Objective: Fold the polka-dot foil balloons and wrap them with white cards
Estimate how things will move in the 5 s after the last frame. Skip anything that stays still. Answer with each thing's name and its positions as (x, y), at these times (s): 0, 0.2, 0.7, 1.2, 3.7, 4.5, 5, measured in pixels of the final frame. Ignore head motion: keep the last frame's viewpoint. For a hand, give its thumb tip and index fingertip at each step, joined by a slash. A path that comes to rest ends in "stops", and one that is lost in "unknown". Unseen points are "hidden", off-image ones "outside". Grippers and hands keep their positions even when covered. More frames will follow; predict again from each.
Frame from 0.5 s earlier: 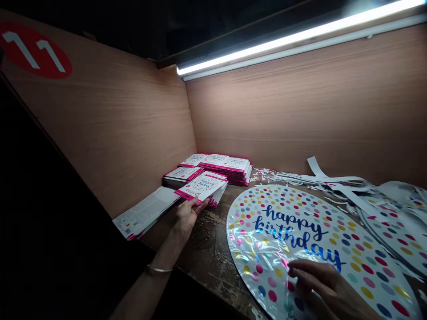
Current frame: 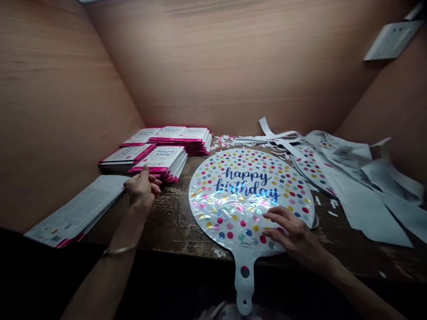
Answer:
polka-dot foil balloon: (248, 193) (248, 193) (247, 186) (246, 184) (289, 79) (264, 200) (248, 197)
left hand: (155, 163)/(159, 175) (229, 203)/(231, 198) (234, 217)/(239, 211) (212, 216)/(218, 216) (196, 111)/(191, 112) (263, 254)/(268, 228) (234, 205)/(229, 213)
right hand: (267, 227)/(260, 217) (253, 247)/(248, 228) (245, 213)/(252, 223) (295, 228)/(275, 219) (381, 157)/(376, 148) (332, 235)/(315, 231) (211, 180)/(212, 179)

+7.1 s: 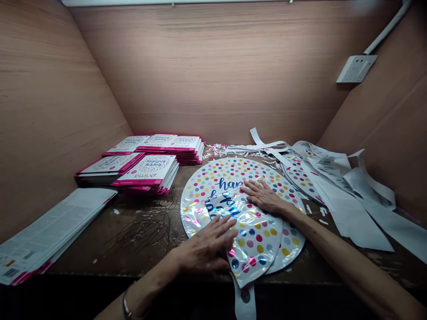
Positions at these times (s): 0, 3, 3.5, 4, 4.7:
polka-dot foil balloon: (244, 227) hidden (246, 209) (304, 182) (283, 204)
white card sleeve with pink-edged front: (55, 229) (55, 229) (41, 234) (228, 221) (217, 219)
left hand: (230, 264)/(240, 231) (147, 216)/(140, 200) (18, 271)/(26, 257) (210, 248)/(212, 234) (269, 239)/(253, 229)

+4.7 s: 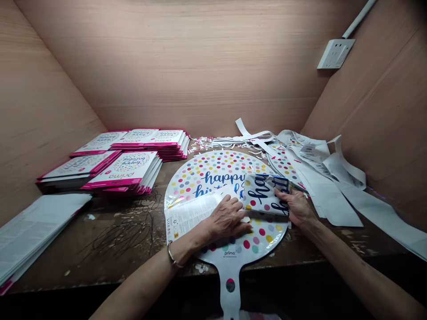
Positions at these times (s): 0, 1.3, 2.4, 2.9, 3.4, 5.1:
polka-dot foil balloon: (266, 195) (247, 210) hidden hidden hidden hidden
white card sleeve with pink-edged front: (200, 216) (200, 217) (205, 213) (198, 212) (202, 211) (208, 212)
left hand: (253, 229)/(238, 221) (255, 237)/(244, 229) (195, 211)/(196, 197) (195, 211)/(197, 196) (193, 210)/(195, 196) (231, 240)/(232, 227)
right hand: (274, 190)/(275, 186) (242, 216)/(230, 209) (214, 228)/(208, 222) (217, 221)/(210, 221) unknown

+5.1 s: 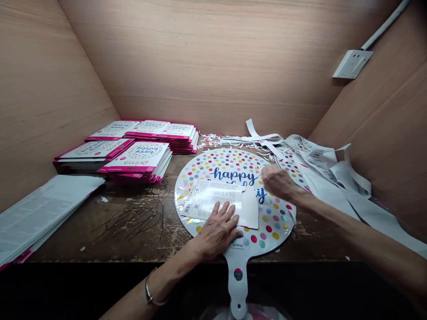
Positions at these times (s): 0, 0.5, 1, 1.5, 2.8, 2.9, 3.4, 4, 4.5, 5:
white card sleeve with pink-edged front: (222, 203) (240, 212) (238, 218) (238, 212) (250, 225) (258, 225) (232, 264) (231, 257) (167, 119) (172, 122)
thin white adhesive backing strip: (258, 179) (278, 240) (271, 275) hidden hidden hidden hidden hidden hidden hidden
left hand: (239, 233)/(239, 220) (240, 238)/(228, 240) (230, 262)/(232, 242) (237, 243)/(232, 248) (246, 243)/(244, 249) (249, 236)/(249, 244) (240, 192)/(225, 204) (234, 206)/(223, 215) (149, 129)/(153, 130) unknown
right hand: (269, 176)/(267, 180) (291, 251)/(275, 229) (266, 255)/(256, 253) (269, 237)/(262, 245) (277, 251)/(258, 226) (283, 231)/(259, 216) (252, 203)/(242, 204) (244, 215)/(243, 222) (260, 223)/(250, 225) (260, 238)/(253, 234)

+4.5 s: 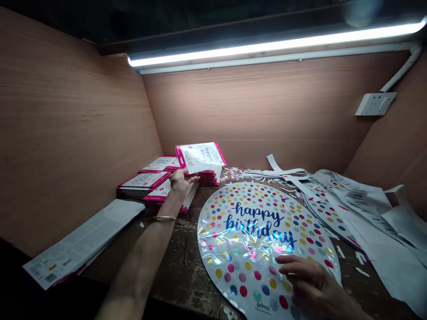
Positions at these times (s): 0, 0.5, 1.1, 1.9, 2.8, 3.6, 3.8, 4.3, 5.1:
polka-dot foil balloon: (262, 236) (262, 236) (261, 231) (262, 223) (258, 204) (270, 149) (285, 125) (281, 227) (268, 238)
right hand: (291, 276)/(279, 275) (293, 298)/(283, 290) (263, 283)/(263, 287) (284, 261)/(276, 237) (296, 204)/(295, 208) unknown

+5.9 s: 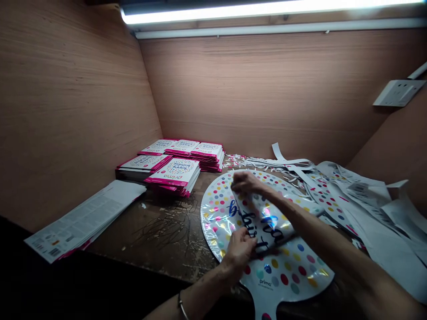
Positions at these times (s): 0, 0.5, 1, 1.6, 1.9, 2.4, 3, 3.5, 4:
polka-dot foil balloon: (260, 222) (253, 223) (250, 224) (249, 246) (246, 232) (246, 229) (258, 209) stops
left hand: (259, 238)/(255, 237) (230, 204)/(231, 203) (247, 252)/(249, 224) (244, 302)/(260, 286) (228, 254)/(234, 256) (223, 234)/(223, 233) (242, 189)/(253, 206) unknown
right hand: (233, 183)/(236, 184) (273, 268)/(264, 265) (236, 244)/(223, 227) (249, 209)/(247, 197) (255, 204)/(251, 196) (244, 254)/(231, 247) (269, 215)/(262, 214) (265, 203)/(263, 192) (257, 210)/(258, 194)

